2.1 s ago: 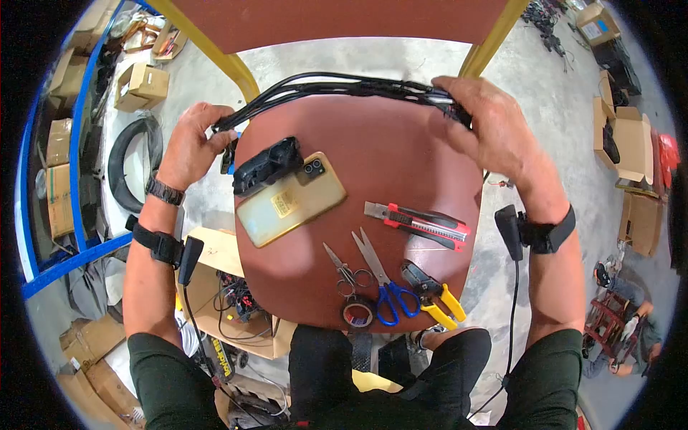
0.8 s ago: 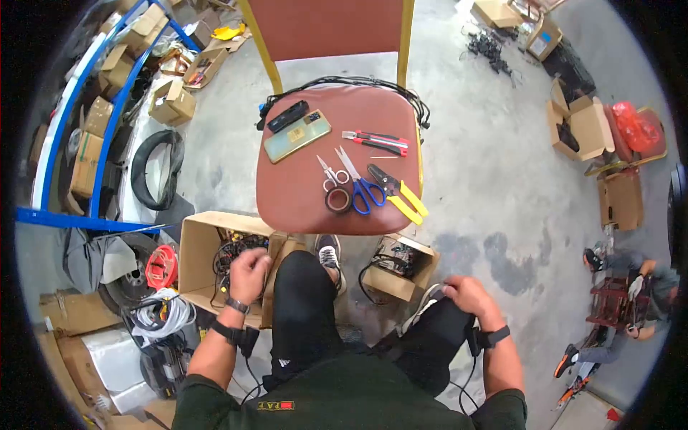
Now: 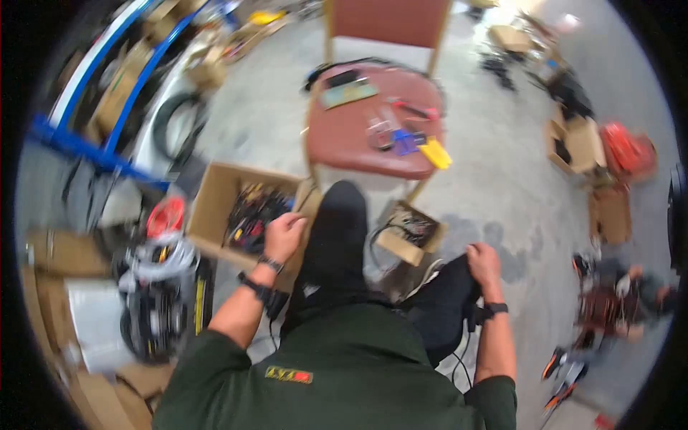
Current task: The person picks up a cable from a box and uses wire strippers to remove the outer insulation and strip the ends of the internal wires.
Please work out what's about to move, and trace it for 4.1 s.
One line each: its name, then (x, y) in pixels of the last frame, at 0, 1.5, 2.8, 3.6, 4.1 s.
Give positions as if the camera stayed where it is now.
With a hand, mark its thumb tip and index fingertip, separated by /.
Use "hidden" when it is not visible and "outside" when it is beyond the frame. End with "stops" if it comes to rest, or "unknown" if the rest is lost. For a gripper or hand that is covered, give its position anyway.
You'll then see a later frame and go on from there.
black cable with blue connector: (305, 200) (296, 216) (189, 240) (218, 81) (467, 169)
left hand: (303, 220)/(301, 217) (304, 271)/(300, 272) (181, 199)/(182, 203) (133, 127)/(131, 79) (403, 161)/(416, 146)
right hand: (470, 247)/(472, 248) (463, 264)/(465, 252) (458, 262)/(459, 252) (472, 251)/(499, 200) (534, 271)/(523, 266)

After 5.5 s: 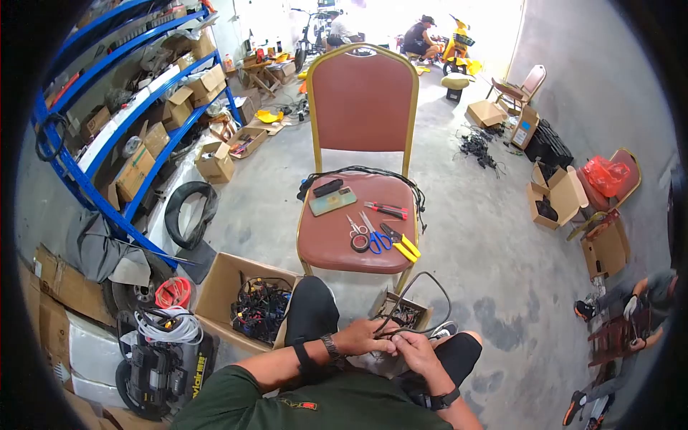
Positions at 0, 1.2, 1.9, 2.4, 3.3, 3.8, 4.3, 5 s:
black cable with blue connector: (414, 279) (432, 292) (448, 293) (453, 291) (449, 324) (441, 335) (438, 336) (428, 344)
left hand: (392, 344)/(399, 330) (377, 327)/(376, 323) (388, 328)/(387, 337) (386, 355)/(388, 351) (377, 358)/(373, 358) (372, 363)/(374, 354) (368, 367)/(369, 357) (350, 367)/(355, 360)
right hand: (393, 339)/(388, 344) (446, 322)/(442, 317) (462, 303)/(460, 303) (464, 300)/(463, 301) (475, 312)/(477, 317) (476, 310)/(477, 314) (472, 311)/(474, 312) (462, 312)/(463, 312)

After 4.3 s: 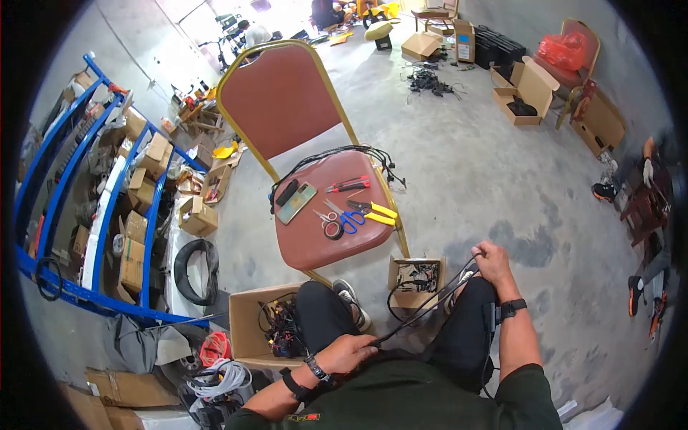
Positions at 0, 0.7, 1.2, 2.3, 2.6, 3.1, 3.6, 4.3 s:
black cable with blue connector: (443, 292) (434, 306) (425, 291) (407, 266) (407, 266) (426, 297) (430, 269) (436, 301)
left hand: (377, 352)/(377, 341) (363, 357)/(367, 348) (371, 350)/(372, 340) (349, 363)/(360, 361) (355, 365)/(366, 363) stops
right hand: (474, 250)/(478, 250) (460, 256)/(462, 256) (450, 249)/(447, 248) (460, 240)/(441, 231) (467, 238)/(447, 227) (479, 233)/(461, 238) (474, 246)/(444, 235) (481, 240)/(453, 260)

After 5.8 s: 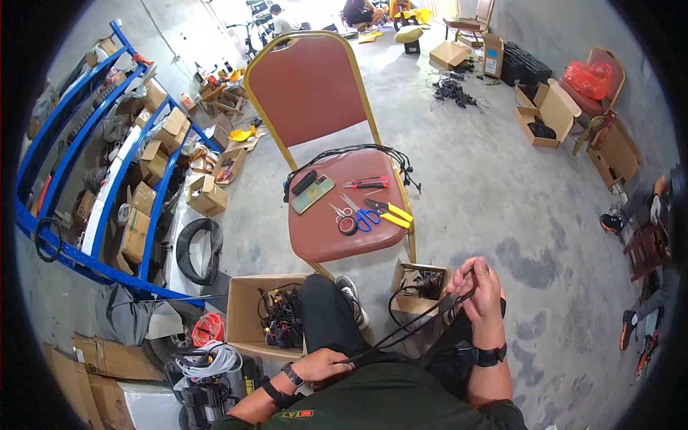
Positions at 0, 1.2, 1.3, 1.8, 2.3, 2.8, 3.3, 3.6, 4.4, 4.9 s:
black cable with blue connector: (435, 307) (430, 305) (435, 300) (440, 286) (414, 291) (329, 260) (337, 257) (329, 257) (324, 258) (364, 274)
yellow-handled wire strippers: (387, 211) (387, 211) (387, 211) (387, 211) (387, 211) (387, 211) (382, 209) (409, 199) (474, 202) (419, 279)
left hand: (349, 367)/(351, 368) (419, 328)/(426, 314) (424, 320)/(433, 305) (424, 301)/(434, 297) (407, 314)/(407, 307) (332, 274)/(337, 280) (338, 268)/(342, 276) (330, 270)/(335, 278) (326, 269)/(331, 274) (363, 289)/(364, 294)
right hand: (485, 256)/(465, 269) (404, 303)/(410, 298) (408, 301)/(415, 294) (413, 285)/(419, 283) (394, 290)/(398, 295) (392, 242)/(394, 218) (392, 222)/(391, 206) (411, 212)/(412, 202) (474, 206)/(469, 199) (424, 289)/(416, 281)

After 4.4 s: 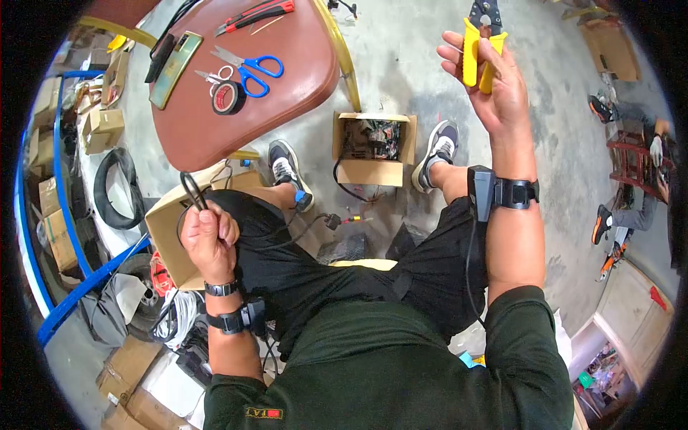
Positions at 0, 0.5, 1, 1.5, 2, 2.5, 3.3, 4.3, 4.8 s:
black cable with blue connector: (192, 189) (269, 194) (324, 221) (333, 222) (339, 221) (342, 216) (334, 209) (322, 214) (349, 217)
yellow-handled wire strippers: (485, 34) (380, 205) (375, 272) (369, 270) (373, 269) (366, 266) (363, 318) (377, 289) (364, 287)
left hand: (202, 209)/(216, 210) (276, 222)/(282, 227) (328, 242)/(323, 236) (335, 244)/(327, 239) (338, 244)/(330, 239) (337, 238)/(331, 233) (333, 232)/(330, 232) (324, 239)/(319, 231) (338, 239)/(332, 231)
right hand: (486, 42)/(471, 26) (395, 224)/(375, 196) (389, 290)/(379, 272) (377, 287)/(378, 274) (375, 288)/(379, 279) (376, 285)/(378, 278) (388, 326)/(389, 322) (395, 310)/(388, 292) (388, 306)/(372, 288)

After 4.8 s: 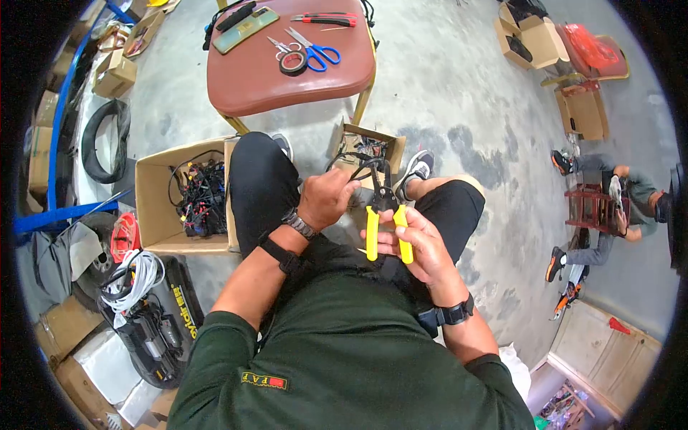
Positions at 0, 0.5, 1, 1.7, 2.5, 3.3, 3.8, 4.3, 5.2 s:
black cable with blue connector: (367, 168) (369, 177) (369, 177) (370, 180) (368, 179) (362, 187) (351, 215) (379, 227) (374, 232)
yellow-handled wire strippers: (384, 204) (389, 196) (392, 191) (393, 192) (389, 195) (383, 209) (385, 232) (400, 245) (395, 250)
left hand: (354, 184)/(350, 178) (357, 189)/(352, 184) (360, 188)/(356, 181) (361, 190)/(356, 183) (358, 187)/(354, 181) (351, 189)/(357, 181) (361, 237)/(373, 204) (383, 268)/(393, 224) (372, 253)/(381, 234)
right hand: (398, 229)/(384, 216) (406, 223)/(389, 204) (422, 213)/(393, 197) (421, 214)/(394, 197) (399, 232)/(384, 198) (376, 253)/(371, 221) (387, 267)/(379, 231) (402, 282)/(389, 248) (384, 281)/(383, 270)

